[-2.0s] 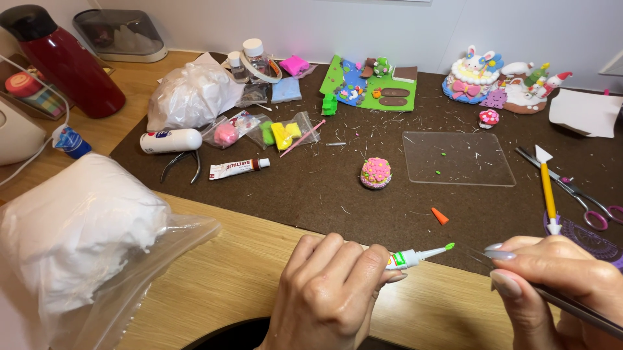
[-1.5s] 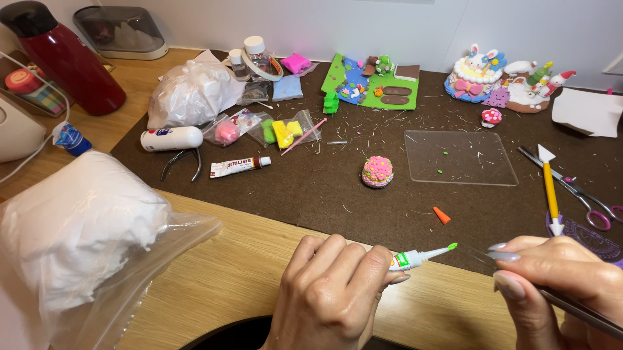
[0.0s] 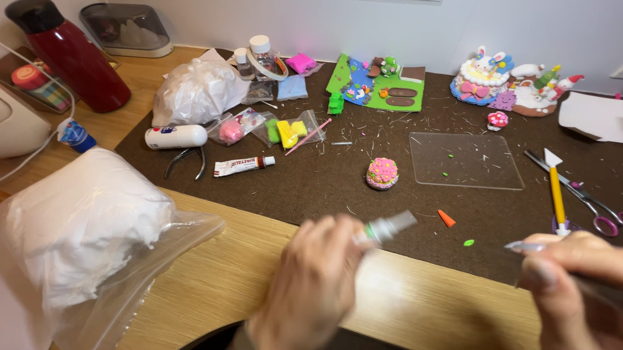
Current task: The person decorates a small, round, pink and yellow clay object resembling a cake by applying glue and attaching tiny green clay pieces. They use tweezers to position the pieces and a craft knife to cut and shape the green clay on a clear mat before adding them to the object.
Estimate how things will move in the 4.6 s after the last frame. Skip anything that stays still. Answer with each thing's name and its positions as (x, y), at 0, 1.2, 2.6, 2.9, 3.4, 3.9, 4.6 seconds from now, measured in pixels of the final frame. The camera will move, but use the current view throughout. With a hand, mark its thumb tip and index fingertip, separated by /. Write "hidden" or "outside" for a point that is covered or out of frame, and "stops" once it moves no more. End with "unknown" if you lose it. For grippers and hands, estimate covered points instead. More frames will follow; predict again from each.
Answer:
small white glue tube with green label: (378, 231) (368, 173) (366, 176) (365, 175) (365, 175) (366, 176) (370, 180)
metal tweezers: (579, 280) (437, 154) (440, 156) (447, 153) (448, 153) (441, 159) (466, 155)
tiny green clay leaf: (468, 243) (395, 184) (397, 178) (397, 177) (397, 178) (394, 181) hidden
left hand: (364, 239)/(358, 244) (387, 191)/(386, 174) (392, 191)/(387, 179) (393, 190)/(387, 177) (391, 190)/(387, 178) (390, 186)/(388, 176) (390, 190)/(383, 182)
right hand: (536, 256)/(536, 251) (412, 171)/(413, 173) (413, 168)/(415, 166) (416, 165)/(418, 164) (415, 165)/(416, 169) (410, 171)/(412, 171) (430, 163)/(431, 171)

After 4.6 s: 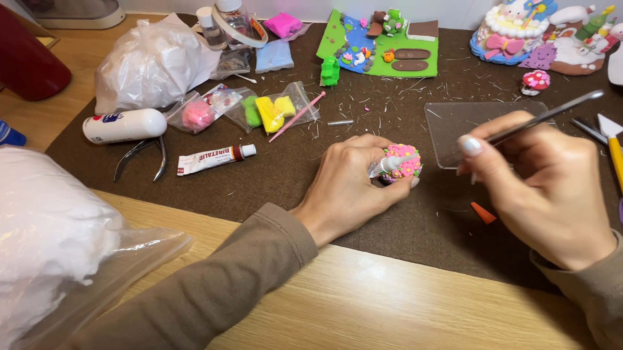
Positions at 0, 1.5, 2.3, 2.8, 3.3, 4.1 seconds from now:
small white glue tube with green label: (382, 167) (380, 164) (367, 159) (359, 159) (353, 153) (368, 153)
metal tweezers: (521, 126) (490, 154) (595, 117) (553, 146) (557, 150) (593, 223)
left hand: (409, 180)/(399, 169) (412, 184)/(403, 168) (400, 178)/(396, 167) (397, 183)/(378, 175) (394, 169)/(375, 154) (449, 173)/(386, 190)
right hand: (467, 141)/(467, 152) (474, 157)/(449, 166) (543, 127)/(548, 119) (511, 150)/(513, 151) (516, 149)/(517, 150) (508, 203)/(514, 195)

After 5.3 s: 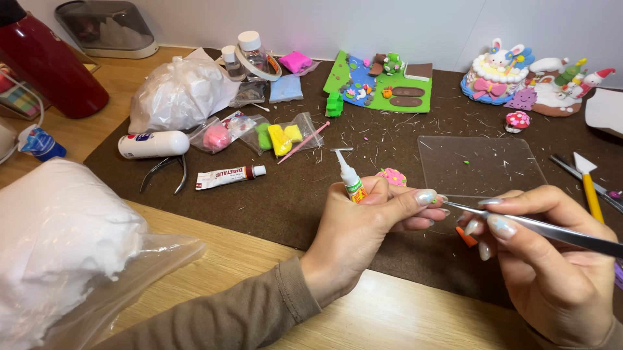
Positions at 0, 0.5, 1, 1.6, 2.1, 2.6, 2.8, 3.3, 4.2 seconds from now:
small white glue tube with green label: (352, 183) (353, 185) (392, 197) (413, 216) (425, 219) (427, 221) (427, 220) (386, 158) (366, 157)
metal tweezers: (535, 227) (537, 228) (559, 199) (564, 204) (560, 203) (559, 208) (559, 208) (562, 199) (516, 200)
tiny green clay leaf: (434, 199) (441, 202) (481, 183) (476, 193) (473, 198) (468, 205) (467, 206) (478, 192) (429, 190)
left hand: (426, 195)/(372, 216) (427, 198)/(372, 216) (435, 211)/(372, 219) (408, 210)/(400, 233) (415, 222)/(415, 233) (416, 224)/(417, 234) (416, 224)/(417, 234) (383, 176)/(387, 171) (398, 212)/(368, 170)
right hand: (500, 227)/(497, 218) (497, 227)/(495, 217) (552, 208)/(546, 194) (551, 212)/(543, 204) (547, 209)/(535, 199) (538, 211)/(531, 205) (538, 210)/(530, 205) (547, 204)/(534, 195) (477, 198)/(473, 195)

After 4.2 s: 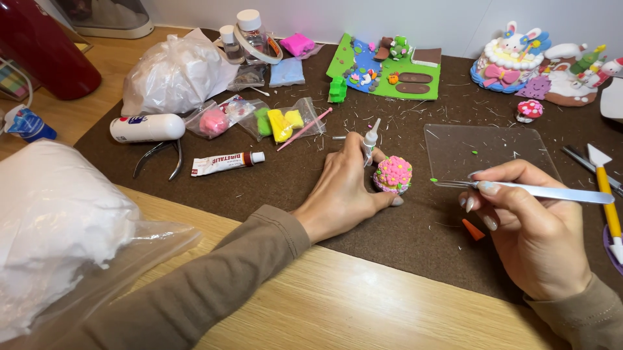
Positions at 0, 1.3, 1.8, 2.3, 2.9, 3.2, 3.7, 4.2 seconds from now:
metal tweezers: (528, 191) (517, 213) (507, 216) (505, 215) (498, 230) (496, 231) (492, 229) (485, 233)
small round pink and yellow clay cake: (392, 175) (402, 174) stops
tiny green clay leaf: (433, 180) (424, 177) (422, 177) (420, 176) (421, 177) (420, 177) (418, 177) hidden
left hand: (401, 202)/(372, 158) (410, 197)/(385, 150) (412, 199)/(385, 151) (412, 201)/(388, 152) (412, 201)/(388, 152) (412, 201)/(388, 152) (412, 201)/(385, 153) (404, 183)/(393, 152)
right hand: (485, 189)/(481, 185) (465, 197)/(468, 187) (459, 200)/(462, 190) (459, 198)/(463, 188) (449, 202)/(456, 198) (446, 203)/(454, 199) (443, 203)/(451, 198) (437, 209)/(448, 203)

